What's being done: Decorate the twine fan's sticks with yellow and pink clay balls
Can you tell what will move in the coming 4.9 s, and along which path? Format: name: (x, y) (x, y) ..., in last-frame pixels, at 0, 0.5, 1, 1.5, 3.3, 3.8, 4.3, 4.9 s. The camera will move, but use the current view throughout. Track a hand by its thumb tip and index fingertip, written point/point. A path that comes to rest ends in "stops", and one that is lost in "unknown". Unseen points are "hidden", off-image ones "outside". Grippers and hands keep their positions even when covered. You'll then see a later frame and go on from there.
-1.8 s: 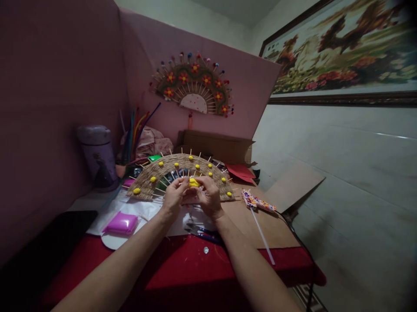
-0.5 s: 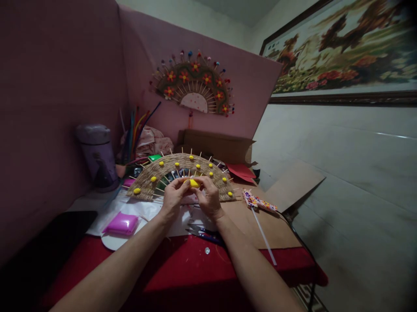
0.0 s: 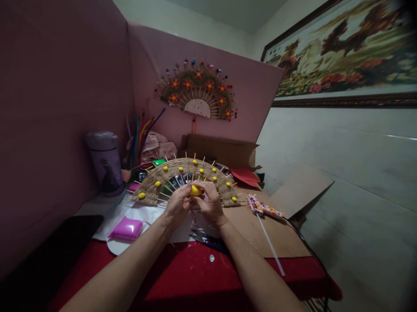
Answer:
yellow clay lump: (195, 190) (190, 200) (191, 197) (190, 197) (191, 193) (194, 192) stops
right hand: (195, 195)/(193, 186) (189, 204)/(186, 194) (192, 202)/(188, 194) (192, 202)/(188, 193) (192, 196)/(192, 192) (192, 197)/(191, 190) stops

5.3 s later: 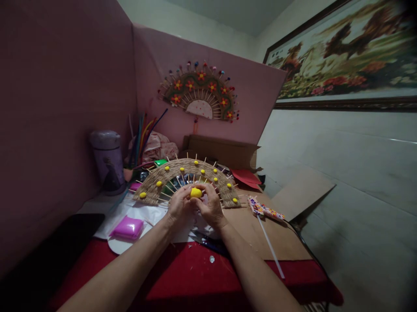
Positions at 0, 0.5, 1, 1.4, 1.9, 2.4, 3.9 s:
yellow clay lump: (196, 192) (195, 191) (196, 192) (198, 189) (212, 185) stops
left hand: (194, 188)/(196, 185) (191, 185)/(196, 187) (195, 187)/(196, 186) (194, 186)/(197, 187) (183, 191)/(184, 185) (187, 192)/(188, 184) (189, 192)/(190, 190)
right hand: (194, 196)/(194, 187) (195, 195)/(194, 188) (194, 197)/(194, 186) (197, 192)/(198, 186) (211, 182)/(211, 185) (209, 183)/(209, 187) (209, 183)/(213, 187)

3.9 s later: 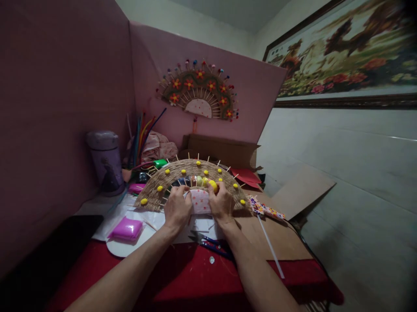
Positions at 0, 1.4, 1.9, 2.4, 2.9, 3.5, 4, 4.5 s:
twine fan with yellow balls: (194, 178) (195, 183) (194, 185) (193, 186) (193, 186) (191, 187) stops
small bag of pink clay: hidden hidden hidden hidden (188, 158) (179, 149) (153, 194) (132, 213)
left hand: (188, 192)/(190, 190) (191, 179)/(187, 178) (182, 161)/(187, 161) (185, 169)/(189, 170) (187, 160)/(185, 157) (182, 150)/(180, 150) (154, 195)/(157, 193) (138, 210)/(137, 211)

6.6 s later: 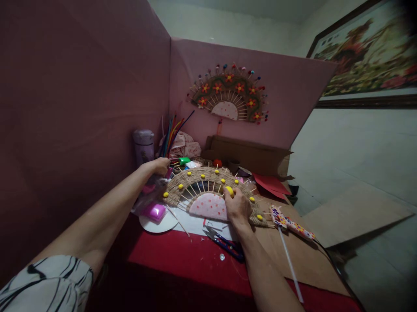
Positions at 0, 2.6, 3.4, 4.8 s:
yellow clay lump: (229, 191) (229, 192) (230, 190) (234, 181)
full magenta clay packet: (155, 211) hidden (176, 159) (176, 159)
small bag of pink clay: (149, 188) hidden (173, 147) (143, 187)
right hand: (226, 188)/(230, 194) (225, 188)/(229, 193) (227, 187)/(229, 192) (240, 178)/(232, 185)

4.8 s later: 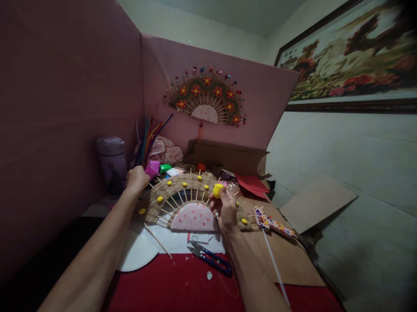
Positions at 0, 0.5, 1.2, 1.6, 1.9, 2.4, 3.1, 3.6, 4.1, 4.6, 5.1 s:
yellow clay lump: (218, 190) (213, 194) (222, 202) (205, 199) (197, 200) (201, 215) (191, 202) (187, 194) (192, 203) (190, 204) (188, 194)
empty clear plastic bag: (230, 186) (230, 186) (230, 186) (230, 186) (230, 186) (226, 178) (205, 185) (206, 190) (208, 193) stops
left hand: (150, 176)/(145, 174) (184, 168)/(185, 167) (207, 178)/(208, 181) (210, 185)/(213, 190) (203, 185)/(202, 196) (209, 192)/(205, 214) (199, 185)/(198, 183) (199, 188)/(198, 183) (199, 188)/(199, 180) (200, 187)/(196, 192) (204, 189)/(203, 191)
right hand: (224, 187)/(216, 193) (209, 195)/(213, 190) (214, 191)/(211, 203) (204, 201)/(204, 181) (230, 156)/(225, 158) (229, 176)/(229, 178) (215, 181)/(212, 180) (213, 191)/(210, 191) (212, 195)/(210, 193) (215, 195)/(215, 193) (218, 195)/(215, 192)

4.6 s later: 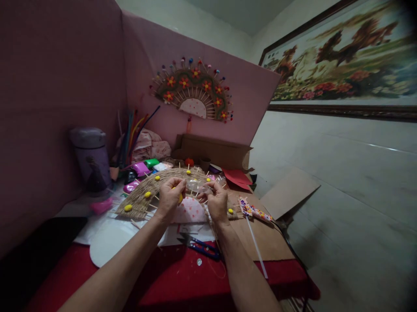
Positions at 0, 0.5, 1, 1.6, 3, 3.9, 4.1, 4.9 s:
yellow clay lump: (180, 198) (178, 188) (180, 197) (183, 201) hidden hidden hidden (178, 197)
empty clear plastic bag: (196, 185) (199, 186) (197, 189) (196, 189) (202, 191) (203, 193) (199, 195) (190, 187)
left hand: (189, 180)/(185, 186) (194, 182)/(193, 185) (190, 179)/(184, 190) (194, 183)/(190, 192) (198, 202)/(198, 206) (199, 189)/(195, 202) (193, 187)/(190, 199) (182, 176)/(180, 186)
right hand: (204, 188)/(204, 186) (207, 188)/(204, 186) (200, 191)/(200, 179) (206, 197)/(197, 183) (209, 189)/(206, 187) (208, 189)/(205, 187) (204, 192)/(200, 186) (194, 189)/(194, 193)

